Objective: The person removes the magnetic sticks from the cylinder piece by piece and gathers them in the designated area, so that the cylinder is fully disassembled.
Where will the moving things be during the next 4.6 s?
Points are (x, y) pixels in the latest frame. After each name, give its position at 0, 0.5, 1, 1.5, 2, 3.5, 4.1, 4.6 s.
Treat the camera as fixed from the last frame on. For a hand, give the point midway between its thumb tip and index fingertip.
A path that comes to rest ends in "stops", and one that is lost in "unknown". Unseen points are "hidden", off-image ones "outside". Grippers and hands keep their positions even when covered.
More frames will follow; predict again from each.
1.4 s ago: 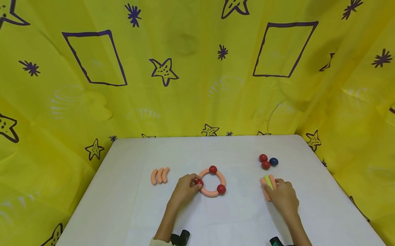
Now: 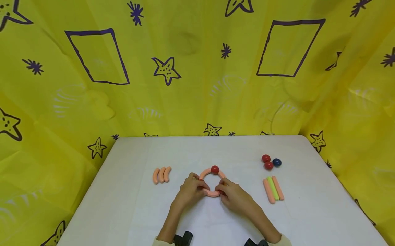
red magnetic ball: (201, 186) (201, 185) (201, 183) (202, 182) hidden (210, 191) stops
red magnetic ball: hidden hidden hidden (223, 190) (221, 191) (230, 180) stops
right hand: (221, 195) (222, 194) (221, 193) (225, 184) (223, 192) (218, 198) stops

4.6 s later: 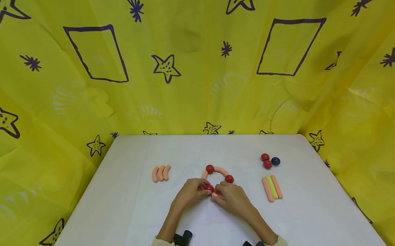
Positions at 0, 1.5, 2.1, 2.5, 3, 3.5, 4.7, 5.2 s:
curved peach magnetic stick: (215, 195) (211, 200) (205, 202) (203, 199) (203, 196) (197, 190) (147, 173) (150, 173)
left hand: (213, 190) (209, 185) (206, 195) (205, 193) (207, 189) (203, 179) (149, 175) (151, 174)
right hand: (217, 197) (226, 182) stops

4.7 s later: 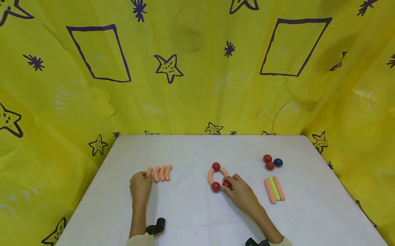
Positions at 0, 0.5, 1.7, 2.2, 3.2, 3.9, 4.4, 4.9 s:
curved peach magnetic stick: (210, 176) (210, 176) (210, 176) (211, 186) (210, 191) stops
curved peach magnetic stick: (225, 172) (225, 172) (225, 173) (221, 173) (216, 176) (215, 176) stops
red magnetic ball: (215, 187) (215, 187) (215, 187) (220, 191) (222, 194) stops
red magnetic ball: (216, 167) (216, 167) (216, 167) (210, 172) (204, 178) stops
left hand: (151, 175) (152, 175) (176, 166) (215, 185) (212, 192) stops
right hand: (226, 185) (226, 184) (229, 185) (231, 184) (225, 187) (222, 196) stops

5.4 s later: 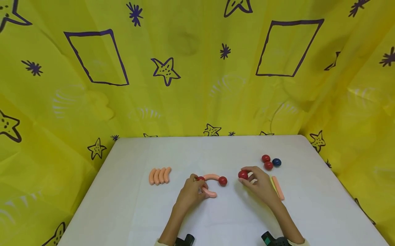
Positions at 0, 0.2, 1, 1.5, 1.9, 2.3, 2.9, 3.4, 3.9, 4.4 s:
curved peach magnetic stick: (209, 193) (209, 194) (209, 193) (209, 193) (209, 193) (205, 197) (203, 196) (200, 197) (198, 195) (190, 187)
red magnetic ball: (243, 176) (267, 166) (279, 170) (277, 169) stops
left hand: (211, 194) (212, 194) (212, 193) (211, 193) (211, 193) (208, 191) (202, 190) (202, 188) (202, 187) (192, 181)
right hand: (244, 176) (267, 166) (283, 170) (282, 169) (283, 169) (281, 162) (228, 179) (219, 183) stops

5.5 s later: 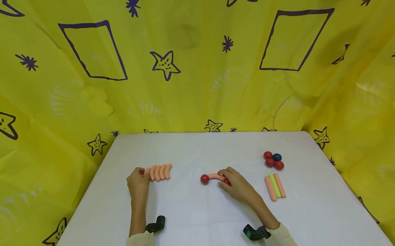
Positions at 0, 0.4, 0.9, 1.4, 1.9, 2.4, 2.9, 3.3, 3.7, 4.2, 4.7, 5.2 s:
red magnetic ball: (226, 180) (227, 181) (226, 181) (228, 181) (226, 181) (225, 179) (227, 179) (228, 177) (243, 163) (287, 155) (290, 163) (287, 163)
left hand: (148, 173) (148, 179) (149, 178) (155, 168) (202, 180) (210, 186) stops
right hand: (221, 180) (221, 180) (221, 180) (224, 183) (224, 182) (224, 182) (225, 181) (227, 178) (244, 163) (290, 153) (294, 162) (292, 162)

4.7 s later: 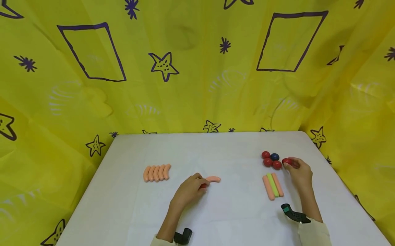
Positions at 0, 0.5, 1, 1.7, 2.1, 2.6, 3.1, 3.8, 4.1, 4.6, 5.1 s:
curved peach magnetic stick: (212, 179) (213, 179) (212, 178) (205, 176) (201, 176) stops
red magnetic ball: (204, 186) (203, 186) (204, 186) (205, 188) (208, 187) (207, 187) (209, 186) (276, 158) (290, 167) (285, 169) (287, 169)
right hand: (291, 161) (289, 161) (291, 160) (253, 163) (214, 189) (207, 190) (210, 189) (278, 159) (293, 167) (289, 170) (290, 170)

